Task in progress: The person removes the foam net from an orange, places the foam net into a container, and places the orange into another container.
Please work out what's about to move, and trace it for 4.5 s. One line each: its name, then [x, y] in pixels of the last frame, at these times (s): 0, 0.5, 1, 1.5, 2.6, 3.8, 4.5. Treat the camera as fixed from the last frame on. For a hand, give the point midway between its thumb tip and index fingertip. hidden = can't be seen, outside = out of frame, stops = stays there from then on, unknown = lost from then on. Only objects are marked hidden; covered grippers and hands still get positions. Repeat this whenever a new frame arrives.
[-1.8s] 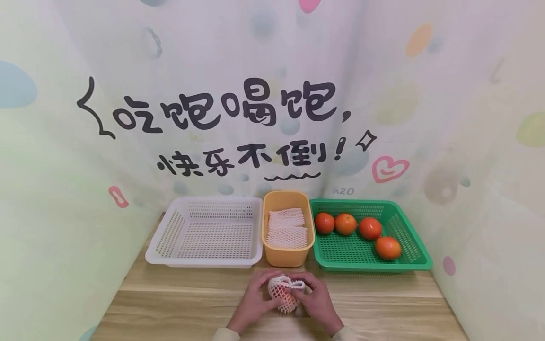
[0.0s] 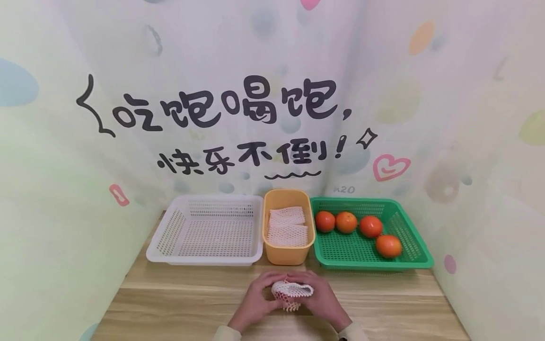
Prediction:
white foam net: [290, 293] [289, 289] [285, 282] [279, 264] [290, 229] stops
red-orange round fruit: [289, 297] [288, 297] [287, 295] [288, 294] [288, 293] [293, 286] [320, 252]
left hand: [286, 287] [281, 287] [280, 280] [272, 263] [279, 226] [276, 219] [295, 245]
right hand: [287, 288] [291, 285] [285, 288] [287, 293] [287, 292] [291, 285] [318, 252]

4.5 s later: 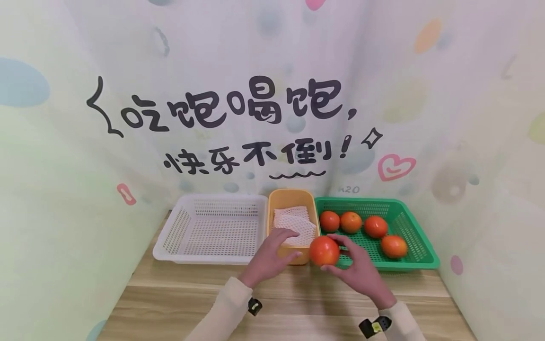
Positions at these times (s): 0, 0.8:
red-orange round fruit: [324, 252] [354, 228]
left hand: [300, 245] [333, 266]
right hand: [323, 251] [351, 226]

